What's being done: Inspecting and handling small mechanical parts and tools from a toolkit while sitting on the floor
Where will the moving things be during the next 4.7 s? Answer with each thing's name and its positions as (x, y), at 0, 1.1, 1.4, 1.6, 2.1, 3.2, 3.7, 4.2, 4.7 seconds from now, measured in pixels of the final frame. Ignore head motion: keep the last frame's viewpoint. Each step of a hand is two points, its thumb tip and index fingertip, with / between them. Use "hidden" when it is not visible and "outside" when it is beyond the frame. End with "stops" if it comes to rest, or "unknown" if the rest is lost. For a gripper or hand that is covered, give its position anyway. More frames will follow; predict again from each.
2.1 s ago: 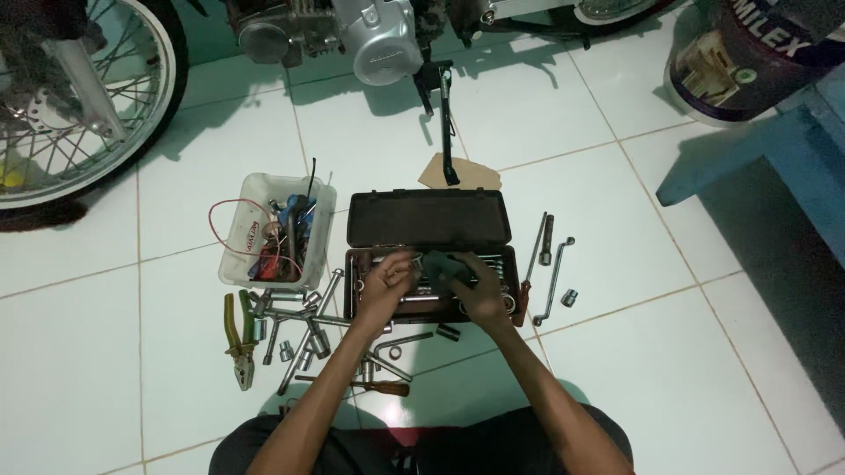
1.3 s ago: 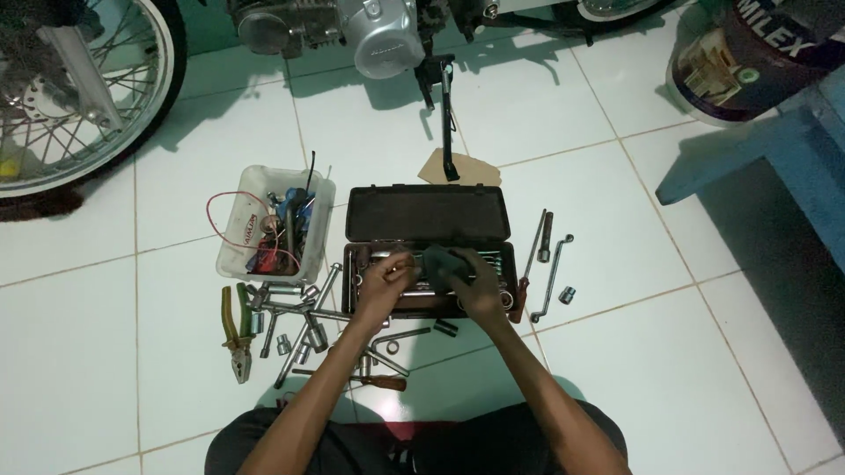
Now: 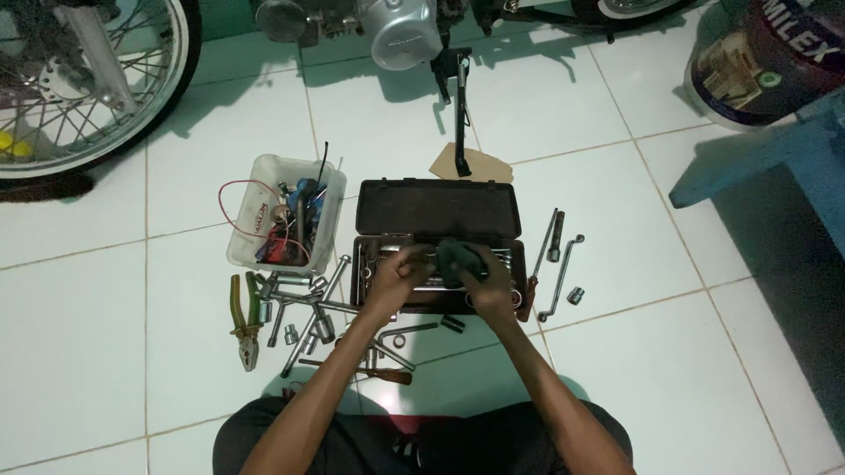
dark grey cloth: (458, 260) (449, 261) (449, 263) (446, 265) (444, 262) (450, 264) (457, 263) (448, 266) (444, 271)
left hand: (426, 276)/(428, 248) (426, 266)/(419, 248) (424, 262)/(416, 240) (428, 273)/(431, 259) (419, 256)/(416, 237) (428, 267)/(422, 244) (432, 273)/(426, 255) (426, 263)/(423, 250) (424, 265)/(422, 247)
right hand: (460, 270)/(463, 245) (449, 274)/(452, 248) (452, 273)/(449, 248) (450, 280)/(447, 262) (443, 270)/(451, 249) (446, 272)/(456, 249) (455, 271)/(461, 249) (449, 272)/(454, 251) (443, 282)/(446, 258)

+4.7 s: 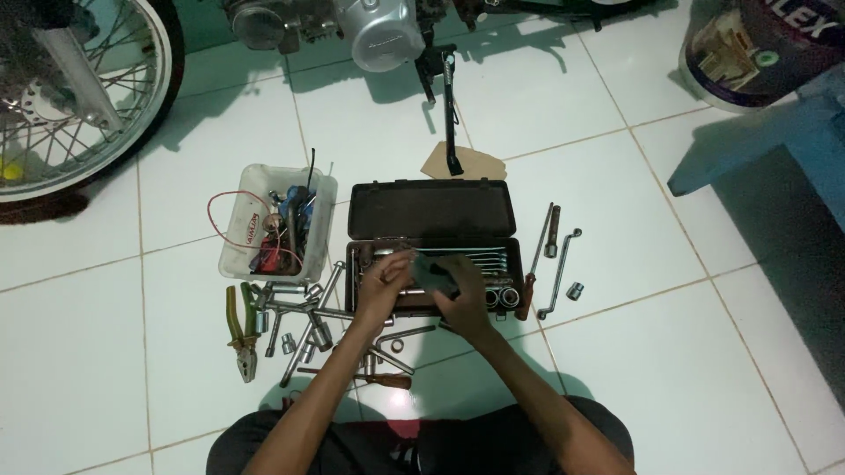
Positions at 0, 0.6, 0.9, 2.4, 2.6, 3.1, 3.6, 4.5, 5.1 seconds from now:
dark grey cloth: (434, 273) (438, 266) (433, 270) (437, 267) (427, 281) (437, 282) (432, 340) (436, 350) (444, 338)
chrome socket: (412, 261) (417, 271) (408, 258) (413, 262) (404, 256) (406, 271) (398, 324) (399, 337) (413, 320)
left hand: (414, 268)/(412, 250) (419, 274)/(413, 257) (406, 264)/(401, 248) (411, 267)/(409, 253) (402, 262)/(398, 243) (405, 279)/(397, 272) (399, 339)/(393, 313) (400, 354)/(389, 317) (412, 336)/(404, 316)
right hand: (434, 285)/(436, 260) (440, 271)/(445, 254) (428, 278)/(435, 257) (436, 277)/(439, 258) (427, 288)/(424, 268) (428, 292)/(438, 264) (431, 347)/(438, 316) (438, 362)/(438, 330) (437, 349)/(444, 317)

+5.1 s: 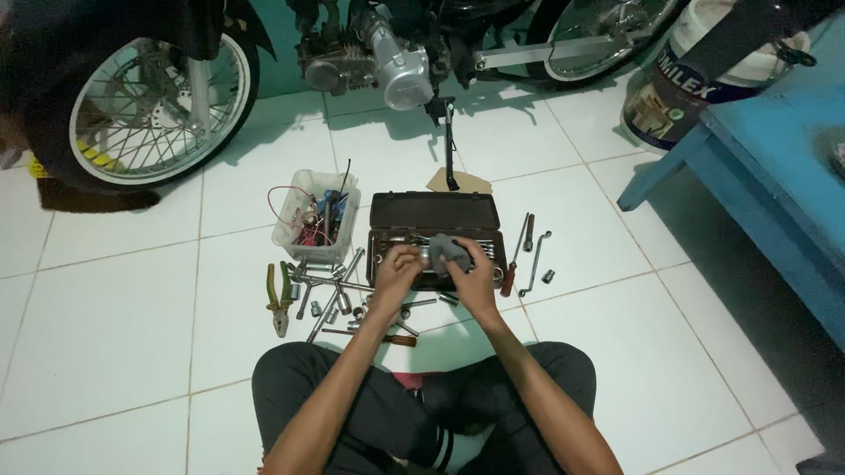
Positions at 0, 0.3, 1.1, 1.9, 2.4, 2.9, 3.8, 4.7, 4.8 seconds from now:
dark grey cloth: (448, 253) (449, 254) (446, 262) (446, 262) (446, 273) (448, 271) (445, 264) (451, 250) (449, 253)
left hand: (425, 261)/(418, 251) (425, 261)/(417, 248) (422, 256)/(414, 243) (427, 265)/(421, 248) (421, 266)/(418, 251) (425, 267)/(419, 252) (427, 250)/(426, 238) (439, 257)/(436, 237) (439, 264)/(437, 242)
right hand: (443, 261)/(448, 240) (445, 261)/(448, 240) (441, 268)/(446, 246) (449, 272)/(452, 248) (445, 280)/(448, 258) (446, 280)/(448, 256) (448, 273)/(439, 251) (464, 266)/(448, 245) (461, 261)/(449, 246)

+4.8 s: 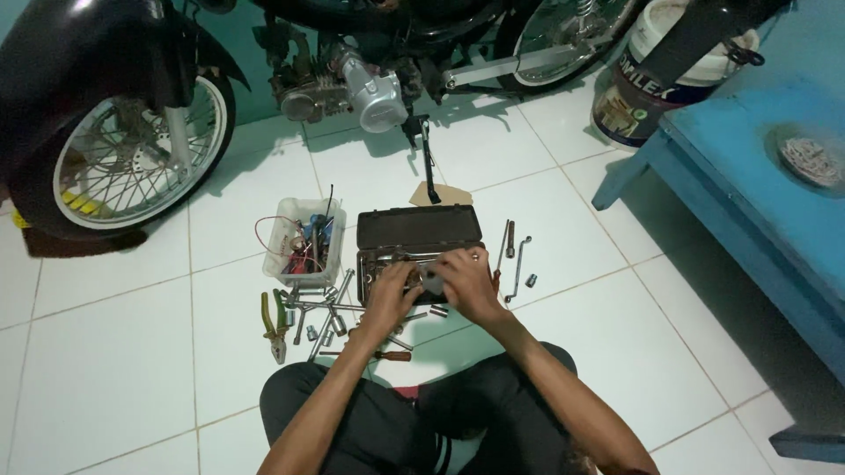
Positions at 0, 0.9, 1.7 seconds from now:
dark grey cloth: (433, 277) (436, 281) (453, 335)
chrome socket: (415, 277) (413, 278) (428, 291)
right hand: (445, 283)/(432, 271) (437, 289)/(433, 268) (451, 339)/(452, 328)

